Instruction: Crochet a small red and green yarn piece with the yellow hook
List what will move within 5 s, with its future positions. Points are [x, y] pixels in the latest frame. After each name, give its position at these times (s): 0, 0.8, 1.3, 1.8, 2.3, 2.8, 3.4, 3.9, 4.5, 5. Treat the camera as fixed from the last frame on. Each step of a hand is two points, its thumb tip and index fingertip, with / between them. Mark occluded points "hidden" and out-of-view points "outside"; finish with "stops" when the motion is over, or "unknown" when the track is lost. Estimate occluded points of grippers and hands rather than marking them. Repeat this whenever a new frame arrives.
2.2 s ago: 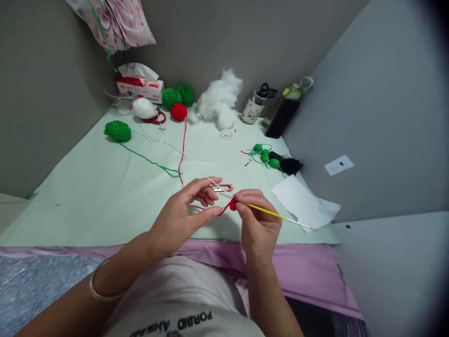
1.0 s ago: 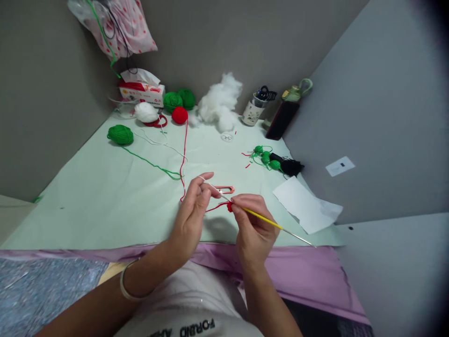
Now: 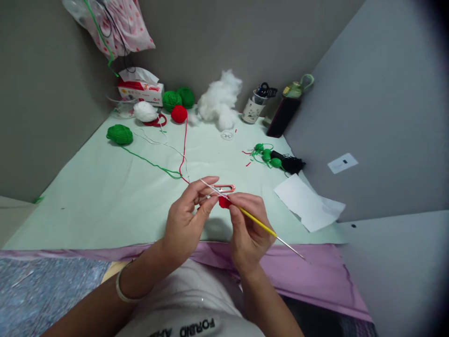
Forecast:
yellow crochet hook: [259, 223] [258, 225] [254, 238] [266, 227] [272, 210] [238, 251] [267, 210] [267, 207] [275, 224] [271, 231]
small red crochet piece: [224, 201] [223, 200] [224, 203] [226, 212] [223, 216] [222, 216] [221, 215] [223, 212] stops
left hand: [218, 194]/[217, 180] [224, 190]/[223, 181] [226, 198]/[223, 181] [230, 205]/[230, 184] [223, 212]/[228, 184] [230, 204]/[230, 185] [230, 208]/[234, 192] [226, 209]/[230, 194] [223, 209]/[227, 195] [226, 211]/[224, 195]
right hand: [232, 205]/[228, 198] [231, 206]/[229, 199] [229, 211]/[227, 202] [236, 213]/[232, 206] [251, 209]/[243, 210] [225, 218]/[220, 208] [244, 207]/[238, 207] [248, 203]/[240, 204] [246, 215]/[237, 214] [243, 217]/[232, 216]

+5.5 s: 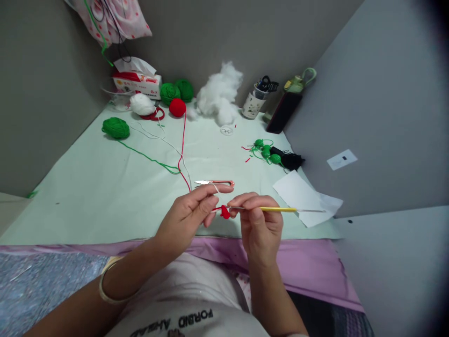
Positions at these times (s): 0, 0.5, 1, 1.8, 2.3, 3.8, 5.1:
yellow crochet hook: [274, 210] [274, 225] [266, 239] [275, 211] [243, 245] [266, 201] [248, 254]
small red crochet piece: [225, 212] [220, 205] [221, 203] [217, 206] [216, 201] [224, 205] [218, 203]
left hand: [220, 193]/[233, 191] [216, 197]/[226, 186] [219, 202]/[221, 187] [220, 203]/[227, 188] [227, 200]/[230, 186] [229, 203]/[231, 188] [218, 192]/[223, 177]
right hand: [253, 206]/[244, 209] [243, 212]/[233, 210] [235, 217]/[227, 210] [249, 206]/[240, 206] [227, 213]/[219, 205] [247, 197]/[240, 199] [224, 219]/[217, 210]

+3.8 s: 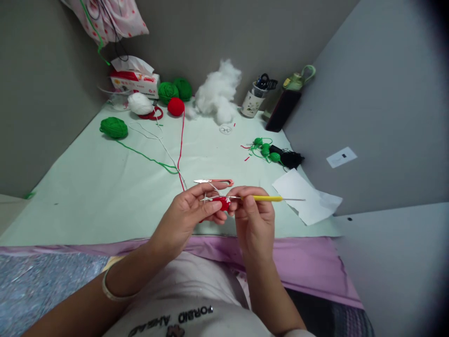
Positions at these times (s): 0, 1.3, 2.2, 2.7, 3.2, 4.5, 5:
yellow crochet hook: [265, 198] [247, 252] [243, 255] [233, 246] [273, 206] [274, 203] [270, 219]
left hand: [228, 201]/[230, 186] [217, 190]/[221, 176] [224, 199]/[230, 190] [227, 202]/[227, 181] [225, 205]/[230, 183] [223, 200]/[230, 187] [223, 198]/[228, 184]
right hand: [246, 195]/[239, 197] [223, 217]/[215, 208] [225, 218]/[218, 206] [224, 215]/[214, 207] [248, 204]/[239, 205] [251, 201]/[240, 202] [239, 206]/[228, 201]

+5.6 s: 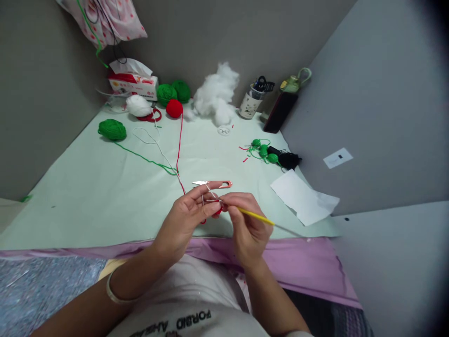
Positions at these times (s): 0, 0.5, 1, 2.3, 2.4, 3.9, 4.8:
yellow crochet hook: [256, 216] [256, 208] [261, 197] [242, 259] [243, 258] [253, 236] [256, 218]
left hand: [225, 203]/[225, 184] [227, 205]/[228, 187] [223, 204]/[226, 190] [217, 198]/[228, 177] [218, 198]/[232, 184] [223, 204]/[218, 193] [226, 206]/[229, 189]
right hand: [226, 208]/[219, 201] [237, 200]/[229, 200] [248, 195]/[238, 200] [222, 223]/[216, 214] [222, 223]/[216, 214] [230, 212]/[221, 207] [228, 208]/[221, 204]

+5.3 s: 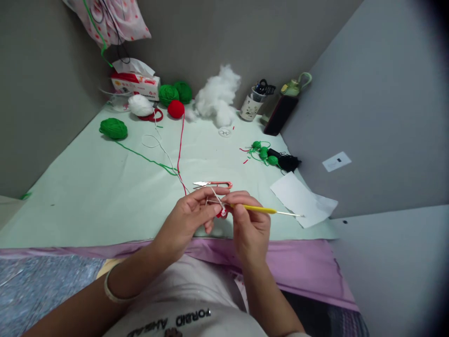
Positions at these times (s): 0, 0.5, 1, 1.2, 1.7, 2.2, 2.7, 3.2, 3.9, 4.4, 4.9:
yellow crochet hook: [258, 209] [260, 199] [270, 205] [271, 213] [269, 236] [240, 262] [244, 262] [254, 258] [263, 237] [261, 215] [258, 212]
small red crochet piece: [222, 213] [218, 212] [217, 213] [216, 212] [213, 208] [215, 206] [213, 206] [217, 208] stops
left hand: [225, 204]/[230, 192] [222, 207]/[230, 195] [219, 207]/[228, 194] [217, 205]/[226, 194] [221, 209]/[225, 193] [218, 206]/[223, 184] [213, 207]/[241, 182] [213, 208]/[228, 198] [220, 206]/[226, 187] [221, 204]/[223, 187] [224, 205]/[225, 189]
right hand: [239, 203]/[231, 202] [248, 196]/[238, 203] [250, 204]/[240, 207] [247, 208]/[235, 211] [237, 221]/[226, 217] [221, 223]/[213, 213] [220, 224]/[212, 214] [226, 225]/[218, 216] [235, 223]/[226, 213] [235, 207]/[226, 206] [234, 205]/[226, 204]

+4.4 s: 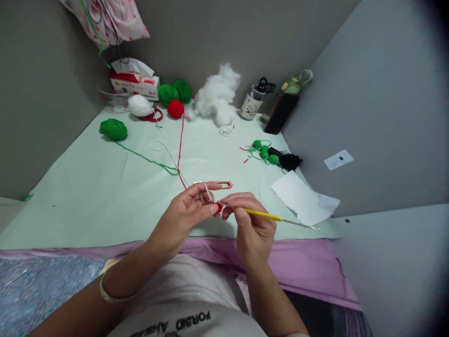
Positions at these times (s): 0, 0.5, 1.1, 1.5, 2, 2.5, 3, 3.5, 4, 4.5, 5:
yellow crochet hook: [262, 214] [258, 212] [254, 210] [253, 200] [252, 197] [235, 239] [256, 166] [248, 181] [201, 221] [182, 199] [177, 208]
small red crochet piece: [220, 209] [218, 210] [216, 209] [219, 206] [218, 204] [209, 204] [217, 175] [200, 179] [198, 182] [188, 183] [183, 189]
red thread snips: [215, 184] [215, 184] [215, 184] [215, 184] [215, 184] [215, 184] [215, 184] [215, 184] [215, 184] [205, 185] [211, 203]
left hand: [221, 203]/[223, 187] [224, 205]/[224, 189] [227, 208]/[228, 188] [224, 209]/[226, 188] [223, 203]/[227, 187] [218, 194]/[220, 179] [222, 164]/[220, 141] [207, 163]/[198, 135] [199, 168]/[202, 157] [187, 173]/[188, 163] [182, 179]/[184, 167]
right hand: [235, 206]/[226, 206] [234, 205]/[226, 204] [232, 202]/[225, 202] [238, 196]/[231, 197] [241, 194]/[234, 195] [218, 214]/[209, 202] [235, 159]/[231, 161] [210, 170]/[206, 169] [199, 200]/[180, 189] [212, 192]/[208, 188] [213, 205]/[202, 199]

